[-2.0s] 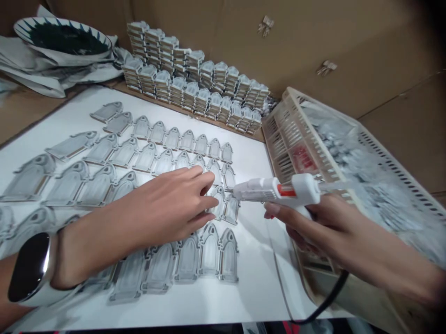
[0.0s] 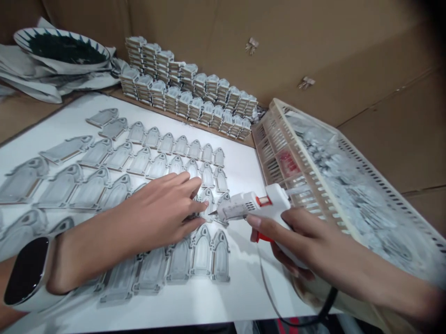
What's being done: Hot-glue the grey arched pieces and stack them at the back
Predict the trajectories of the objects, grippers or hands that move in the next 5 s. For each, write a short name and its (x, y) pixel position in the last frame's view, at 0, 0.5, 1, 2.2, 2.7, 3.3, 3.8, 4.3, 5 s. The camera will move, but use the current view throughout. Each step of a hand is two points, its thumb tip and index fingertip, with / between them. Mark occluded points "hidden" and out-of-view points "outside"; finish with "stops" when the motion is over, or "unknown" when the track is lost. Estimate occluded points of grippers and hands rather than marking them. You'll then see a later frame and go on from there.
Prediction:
white hot glue gun with red trigger: (261, 207) (256, 208) (247, 212) (271, 205) (262, 201) (288, 209) (277, 215) (273, 215) (263, 213)
left hand: (202, 218)/(197, 215) (202, 218)/(197, 214) (203, 219)/(195, 214) (216, 223)/(213, 219) (218, 222)/(211, 222) (217, 225)/(209, 222) (216, 225)/(211, 222) stops
right hand: (250, 215)/(281, 253) (243, 214)/(273, 250) (239, 221)/(280, 254) (262, 213)/(287, 247) (252, 208)/(299, 245) (283, 225)/(317, 252) (271, 219)/(300, 263) (267, 221)/(291, 259) (262, 217)/(300, 260)

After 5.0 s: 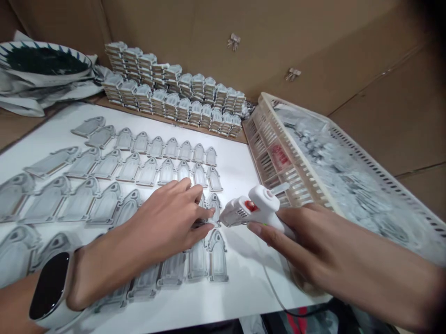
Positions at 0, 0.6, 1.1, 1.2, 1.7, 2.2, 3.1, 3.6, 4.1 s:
white hot glue gun with red trigger: (251, 209) (253, 217) hidden hidden hidden (88, 105) (84, 130) (70, 130) (26, 106)
left hand: (209, 224)/(207, 220) (210, 228)/(208, 223) (208, 220)/(204, 208) (191, 204)/(185, 194) outside/(10, 152) (48, 156)/(48, 153) (66, 161)/(69, 152) (61, 160)/(79, 152) unknown
right hand: (249, 214)/(289, 252) (260, 235)/(301, 266) unknown

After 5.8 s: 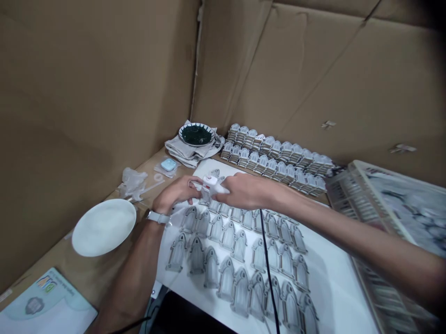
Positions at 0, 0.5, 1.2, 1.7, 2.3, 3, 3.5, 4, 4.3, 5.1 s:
white hot glue gun with red trigger: (211, 185) (253, 196) (243, 196) (234, 195) (253, 193) (241, 204) (232, 196) (260, 195) (283, 212) (267, 208)
right hand: (215, 196)/(228, 201) (248, 203)/(271, 222) (239, 201)/(256, 219) (234, 201)/(245, 213) (250, 200)/(273, 214) (238, 209)/(256, 227) (231, 205)/(251, 218) (255, 205)/(280, 223) (278, 220)/(305, 244) (264, 215)/(283, 233)

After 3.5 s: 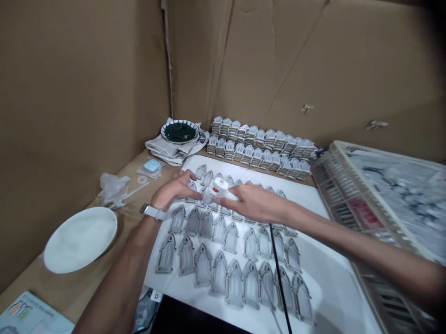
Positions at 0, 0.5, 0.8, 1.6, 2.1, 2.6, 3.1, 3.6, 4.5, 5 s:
white hot glue gun with red trigger: (217, 190) (243, 185) (267, 200) (253, 197) (244, 192) (239, 198) (224, 183) (254, 203) (229, 195) (256, 198)
left hand: (200, 198)/(194, 181) (202, 197)/(194, 182) (202, 192)/(196, 178) (206, 214)/(219, 207) (202, 211)/(215, 205) (195, 215)/(220, 207) (194, 215)/(214, 201) (195, 205)/(214, 200) (194, 208)/(213, 200) (201, 205)/(215, 200)
right hand: (217, 199)/(238, 210) (239, 196)/(265, 211) (263, 208)/(291, 228) (250, 205)/(270, 221) (241, 199)/(263, 216) (241, 205)/(254, 219) (231, 189)/(247, 197) (247, 210)/(273, 229) (232, 203)/(254, 212) (254, 206)/(284, 221)

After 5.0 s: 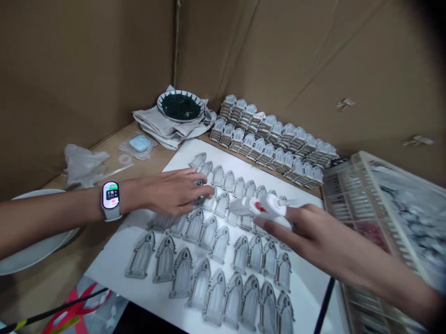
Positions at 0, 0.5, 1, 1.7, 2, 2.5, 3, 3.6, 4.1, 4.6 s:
white hot glue gun with red trigger: (259, 208) (260, 209) (248, 199) (280, 215) (263, 215) (255, 213) (241, 218) (288, 216) (270, 216) (255, 197)
left hand: (191, 201)/(209, 198) (205, 209)/(225, 207) (199, 213)/(218, 208) (201, 207)/(220, 205) (201, 206)/(220, 205) (201, 207)/(219, 205) (201, 207)/(219, 207) (218, 211)/(236, 207) (217, 215)/(237, 209) (213, 214)/(228, 212)
right hand: (256, 219)/(288, 242) (253, 216)/(279, 241) (247, 208)/(265, 226) (268, 225)/(295, 252) (252, 223)/(276, 252) (249, 221)/(280, 244) (260, 229)/(270, 229) (279, 224)/(300, 260) (267, 226)/(285, 250) (262, 214)/(287, 219)

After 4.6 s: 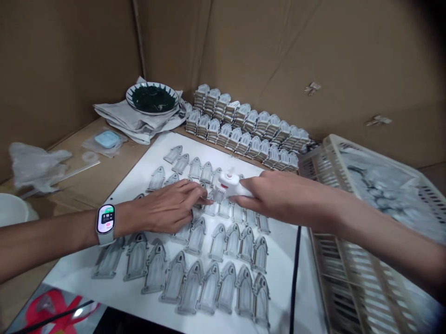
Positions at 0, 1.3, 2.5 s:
white hot glue gun with red trigger: (226, 186) (247, 216) (271, 203)
left hand: (187, 206)/(203, 203) (190, 199)/(208, 201) (206, 198)/(224, 195)
right hand: (233, 201)/(256, 204) (240, 224)/(275, 250) (262, 212)/(291, 241)

